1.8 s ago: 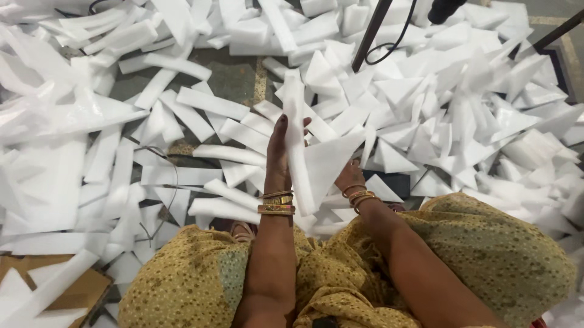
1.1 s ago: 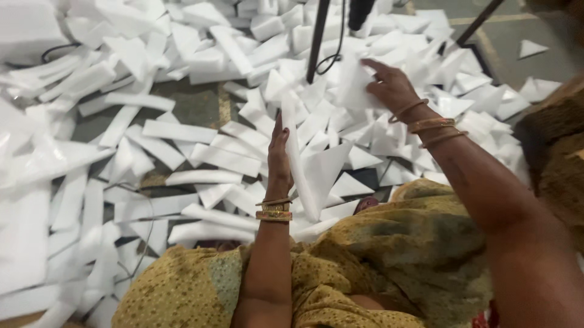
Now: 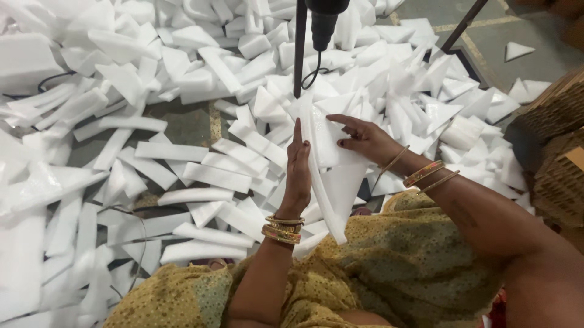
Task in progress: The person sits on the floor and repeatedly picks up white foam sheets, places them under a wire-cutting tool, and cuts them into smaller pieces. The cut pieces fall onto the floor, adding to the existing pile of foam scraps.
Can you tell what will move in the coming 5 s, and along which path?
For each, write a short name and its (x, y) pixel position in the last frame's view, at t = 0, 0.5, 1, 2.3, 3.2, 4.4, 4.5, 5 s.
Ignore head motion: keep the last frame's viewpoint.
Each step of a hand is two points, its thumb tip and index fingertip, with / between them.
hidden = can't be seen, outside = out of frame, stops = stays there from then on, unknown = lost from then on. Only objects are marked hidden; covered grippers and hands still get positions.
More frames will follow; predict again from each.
white foam strip with triangular fin: (327, 180) (327, 119) (325, 171) hidden hidden hidden hidden hidden
white foam triangle: (332, 144) (338, 79) (334, 129) hidden hidden hidden hidden hidden
long white foam strip: (213, 236) (213, 236) (213, 236) (213, 236) (245, 214) (249, 171) (256, 171) (256, 176)
white foam triangle: hidden hidden hidden hidden (280, 215) (265, 151) (268, 154) (289, 141)
left hand: (306, 144)/(299, 120) (305, 63)/(321, 59) (303, 122)/(304, 100) (226, 213)/(202, 217) (261, 211)/(241, 203) (245, 155)/(248, 152) (251, 156)/(254, 152) (249, 154)/(241, 142)
right hand: (338, 143)/(326, 116) (343, 73)/(335, 54) (338, 126)/(326, 100) (345, 167)/(342, 162) (289, 233)/(289, 207) (290, 143)/(286, 122) (280, 155)/(274, 131) (296, 140)/(289, 118)

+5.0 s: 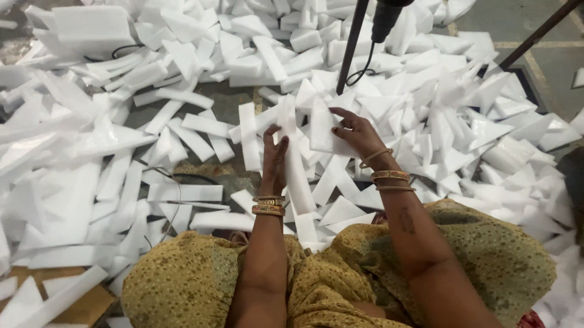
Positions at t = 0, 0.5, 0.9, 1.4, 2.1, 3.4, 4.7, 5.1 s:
long white foam strip: (295, 157) (302, 162) (298, 161) (316, 158) (357, 100) (303, 132) (278, 153) (294, 160)
white foam triangle: (327, 132) (317, 138) (318, 134) (331, 133) (371, 84) (321, 140) (303, 175) (326, 175)
white foam triangle: hidden hidden hidden hidden hidden hidden (348, 146) (322, 119)
left hand: (288, 138)/(280, 128) (293, 134)/(285, 118) (293, 135)/(288, 114) (311, 137)/(301, 115) (340, 64)/(353, 63) (290, 135)/(285, 116) (278, 133)/(273, 123) (301, 137)/(290, 121)
right hand: (333, 132)/(330, 110) (320, 136)/(314, 111) (323, 135)/(318, 110) (335, 132)/(326, 110) (377, 78)/(372, 61) (333, 144)/(328, 126) (353, 147)/(355, 140) (333, 134)/(337, 119)

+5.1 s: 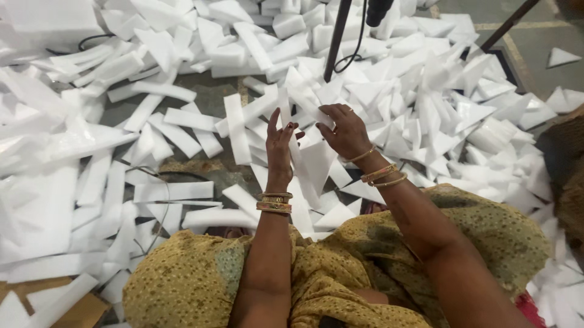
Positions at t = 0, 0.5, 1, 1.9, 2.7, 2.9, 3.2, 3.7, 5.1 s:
long white foam strip: (295, 150) (290, 155) (286, 154) (314, 153) (343, 101) (339, 123) (335, 147) (276, 163) hidden
white foam triangle: (317, 166) (312, 170) (307, 168) (339, 165) (371, 122) (367, 143) (362, 165) (295, 162) hidden
white foam triangle: (312, 108) (294, 127) (310, 126) (335, 121) (372, 71) (364, 95) (358, 114) (283, 121) hidden
left hand: (291, 128)/(278, 110) (285, 128)/(276, 110) (282, 125)/(277, 111) (308, 114)/(305, 96) (341, 63)/(347, 50) (336, 83)/(341, 67) (329, 105)/(331, 92) (258, 121)/(258, 111) (304, 177)/(293, 168)
right hand: (323, 123)/(327, 107) (313, 149)/(306, 130) (320, 128)/(315, 111) (342, 118)/(332, 92) (382, 63)/(373, 45) (375, 88)/(368, 66) (365, 108)/(355, 83) (349, 118)/(341, 105) (365, 177)/(370, 174)

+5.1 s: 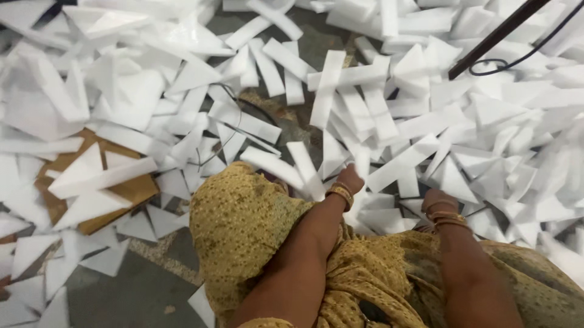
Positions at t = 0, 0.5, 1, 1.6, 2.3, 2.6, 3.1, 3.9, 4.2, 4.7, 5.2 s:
long white foam strip: (359, 169) (385, 172) (408, 187) (403, 180) (414, 190) (432, 164) (452, 131) (382, 143) (360, 142) (352, 151) (362, 152)
white foam triangle: hidden (436, 173) (430, 169) (447, 163) (445, 166) (465, 142) (503, 109) (412, 152) (384, 167) (372, 173) (382, 177)
left hand: (361, 178)/(353, 164) (376, 138)/(380, 125) (425, 150)/(415, 123) (420, 139)/(420, 120) (428, 140)/(429, 119) (439, 107)/(453, 102) (476, 79)/(494, 74) (375, 112)/(386, 102) (361, 110)/(360, 105) (357, 124)/(356, 115) (365, 120)/(372, 122)
right hand: (423, 207)/(429, 206) (431, 153)/(438, 146) (449, 167)/(441, 146) (459, 163)/(462, 138) (458, 166)/(459, 137) (481, 139)/(486, 129) (517, 108)/(514, 86) (424, 161)/(424, 148) (408, 163)/(405, 158) (408, 183)/(405, 171) (467, 138)/(457, 126)

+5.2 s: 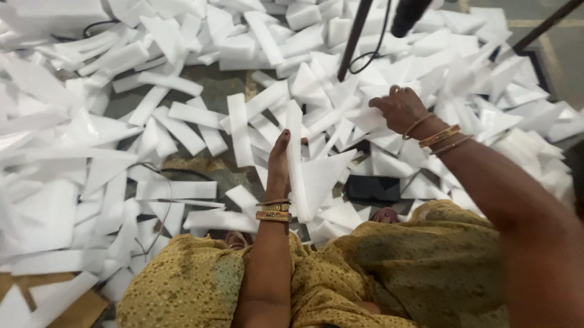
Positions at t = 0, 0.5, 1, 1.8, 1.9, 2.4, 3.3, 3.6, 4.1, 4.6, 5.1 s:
long white foam strip: (297, 162) (318, 176) (334, 180) (352, 115) (357, 113) (341, 161) hidden hidden hidden hidden hidden
white foam triangle: (322, 179) (339, 195) (358, 202) (375, 139) (383, 135) (364, 180) hidden hidden hidden hidden hidden
white foam triangle: (367, 120) (363, 155) (361, 160) (383, 92) (386, 83) (368, 134) hidden hidden hidden hidden hidden
long white foam strip: hidden hidden hidden hidden hidden hidden hidden hidden (311, 161) (311, 176) (329, 175)
white foam triangle: hidden hidden hidden hidden hidden hidden hidden hidden hidden (405, 158) (412, 147)
left hand: (285, 133)/(296, 130) (318, 143)/(316, 123) (334, 153)/(329, 128) (347, 67)/(362, 58) (354, 68)/(367, 53) (337, 127)/(342, 106) (167, 133)/(138, 129) (304, 171)/(293, 156) (306, 179)/(301, 154) (311, 178)/(302, 161) (334, 169)/(331, 154)
right hand: (385, 116)/(373, 107) (373, 151)/(368, 141) (368, 157)/(360, 131) (390, 81)/(387, 61) (396, 79)/(393, 56) (374, 127)/(367, 102) (416, 147)/(416, 134) (420, 164)/(417, 151) (408, 158)/(411, 140) (414, 161)/(414, 152) (439, 151)/(443, 146)

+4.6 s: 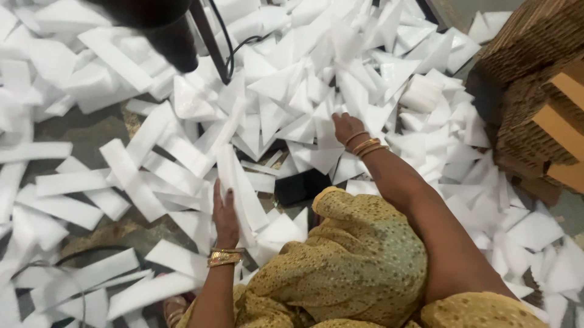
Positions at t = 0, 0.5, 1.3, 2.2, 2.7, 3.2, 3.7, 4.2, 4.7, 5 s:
long white foam strip: (233, 191) (248, 186) (260, 194) (253, 193) (227, 137) (255, 209) (241, 188) (234, 176) (230, 198) (252, 203)
white foam triangle: (327, 126) (326, 117) (280, 167) (272, 154) (256, 78) (270, 164) (271, 185) (273, 177) (262, 208) (283, 212)
white foam triangle: hidden hidden hidden hidden hidden hidden hidden (317, 131) (314, 111) (262, 167)
left hand: (233, 194)/(217, 179) (249, 180)/(242, 161) (257, 185)/(240, 158) (240, 175)/(226, 142) (194, 96)/(177, 47) (246, 190)/(227, 154) (201, 176)/(210, 156) (208, 156)/(237, 149) (227, 180)/(218, 158) (241, 179)/(227, 154)
right hand: (336, 126)/(334, 116) (352, 113)/(354, 106) (297, 168)/(283, 142) (285, 150)/(271, 125) (263, 68)/(245, 33) (291, 163)/(272, 131) (294, 169)/(284, 163) (322, 135)/(326, 121) (328, 131)/(324, 109) (292, 184)/(280, 172)

